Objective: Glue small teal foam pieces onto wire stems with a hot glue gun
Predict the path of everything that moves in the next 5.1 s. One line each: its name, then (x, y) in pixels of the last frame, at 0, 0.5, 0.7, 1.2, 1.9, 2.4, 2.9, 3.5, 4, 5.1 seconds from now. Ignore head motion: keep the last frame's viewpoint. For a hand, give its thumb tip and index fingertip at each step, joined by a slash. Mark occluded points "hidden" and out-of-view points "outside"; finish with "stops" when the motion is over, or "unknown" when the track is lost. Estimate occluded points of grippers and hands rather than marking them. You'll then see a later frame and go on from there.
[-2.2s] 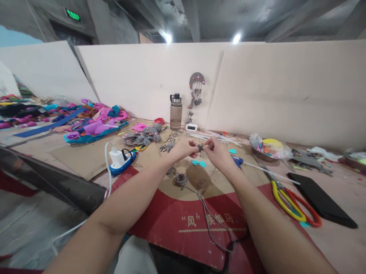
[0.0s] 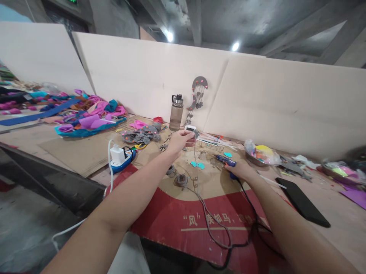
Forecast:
blue hot glue gun: (227, 161) (230, 137) (226, 138) (217, 141) (217, 143) (217, 143) (225, 159) (231, 166) stops
small gray felt star: (196, 134) (195, 133) (194, 133) (197, 134) (197, 134) (196, 134) (196, 134) (200, 138) (203, 141) (204, 143)
left hand: (196, 134)/(193, 135) (195, 133)/(192, 136) (195, 133)/(191, 136) (197, 134)/(193, 138) (199, 135)/(195, 138) (197, 135)/(193, 138) (195, 135)/(193, 136) (199, 139)/(196, 139) (203, 142)/(202, 141) (205, 146)/(205, 145)
right hand: (226, 163)/(234, 164) (221, 148)/(225, 145) unknown

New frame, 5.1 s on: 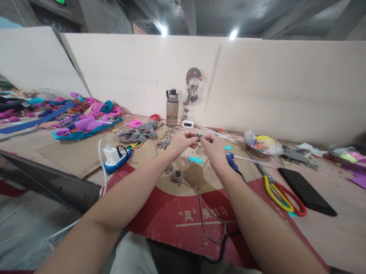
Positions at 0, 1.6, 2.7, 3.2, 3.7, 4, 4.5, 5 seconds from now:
scissors with yellow and red handles: (278, 190) (278, 190) hidden (222, 161) (206, 159) (206, 159) stops
small gray felt star: (199, 137) (189, 133) stops
left hand: (200, 140)/(199, 139) (189, 134)/(187, 135) (190, 133)/(186, 137) (190, 134)/(186, 137) (188, 131)/(186, 134) (190, 131)/(187, 134) (193, 133)/(190, 136) (189, 131)/(187, 133)
right hand: (200, 138)/(202, 141) (198, 142)/(197, 148) unknown

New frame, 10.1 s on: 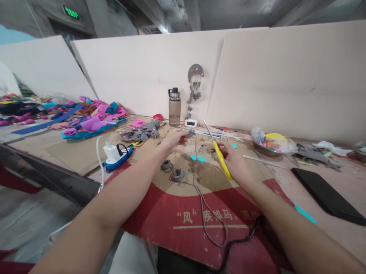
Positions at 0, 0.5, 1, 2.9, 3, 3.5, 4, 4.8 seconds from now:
scissors with yellow and red handles: (219, 152) (221, 148) (224, 149) (257, 158) (253, 161) (208, 155) (204, 143) (203, 143)
small gray felt star: (192, 132) (208, 145) (195, 140) (199, 140) (201, 141) hidden hidden hidden
left hand: (190, 132)/(188, 134) (207, 144)/(203, 148) (194, 139)/(192, 142) (199, 137)/(194, 144) (205, 141)/(198, 149) (214, 143)/(214, 154) (201, 130)/(203, 138) (202, 130)/(203, 138)
right hand: (215, 155)/(213, 146) (210, 151)/(216, 143) (211, 152)/(219, 144) (248, 161)/(253, 151) (244, 164)/(250, 153) (210, 162)/(208, 150) (255, 219)/(240, 201) outside

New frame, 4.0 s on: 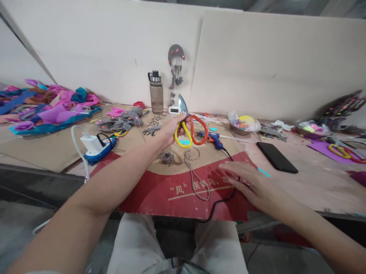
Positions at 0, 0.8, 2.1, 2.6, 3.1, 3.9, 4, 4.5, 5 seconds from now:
scissors with yellow and red handles: (189, 126) (189, 126) (193, 131) (190, 129) (189, 126) (226, 127) (229, 127) (229, 134) (228, 138)
left hand: (186, 114)/(188, 121) (186, 114)/(188, 121) (190, 119)/(191, 127) (189, 117)/(190, 125) (186, 117)/(187, 124) (169, 121)/(167, 124) (168, 127)/(167, 128) (168, 139)/(167, 137) (166, 130)/(166, 132)
right hand: (231, 179)/(220, 169) (240, 225)/(253, 231) (244, 186)/(246, 200) (229, 136)/(230, 138) (206, 128)/(204, 128) unknown

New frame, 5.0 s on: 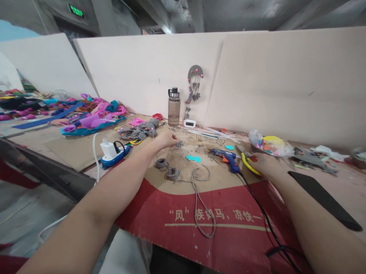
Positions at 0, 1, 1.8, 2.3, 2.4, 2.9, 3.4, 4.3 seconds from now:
scissors with yellow and red handles: (247, 161) (262, 164) stops
small gray and teal craft piece: (178, 145) (214, 154) (214, 154) (216, 155) (218, 154) (215, 154) (215, 155) (219, 151)
left hand: (177, 144)/(177, 145) (215, 150)/(210, 156) (216, 151)/(211, 158) (217, 155)/(211, 160) (216, 153)/(209, 159) (216, 152)/(210, 158) (217, 157)/(211, 162) (212, 145)/(205, 145)
right hand: (246, 161)/(251, 161) (215, 152)/(216, 159) (215, 155)/(215, 153) (222, 156)/(222, 158) (225, 152)/(225, 155) (219, 154)/(218, 154) (221, 156)/(218, 159) (229, 150)/(221, 149)

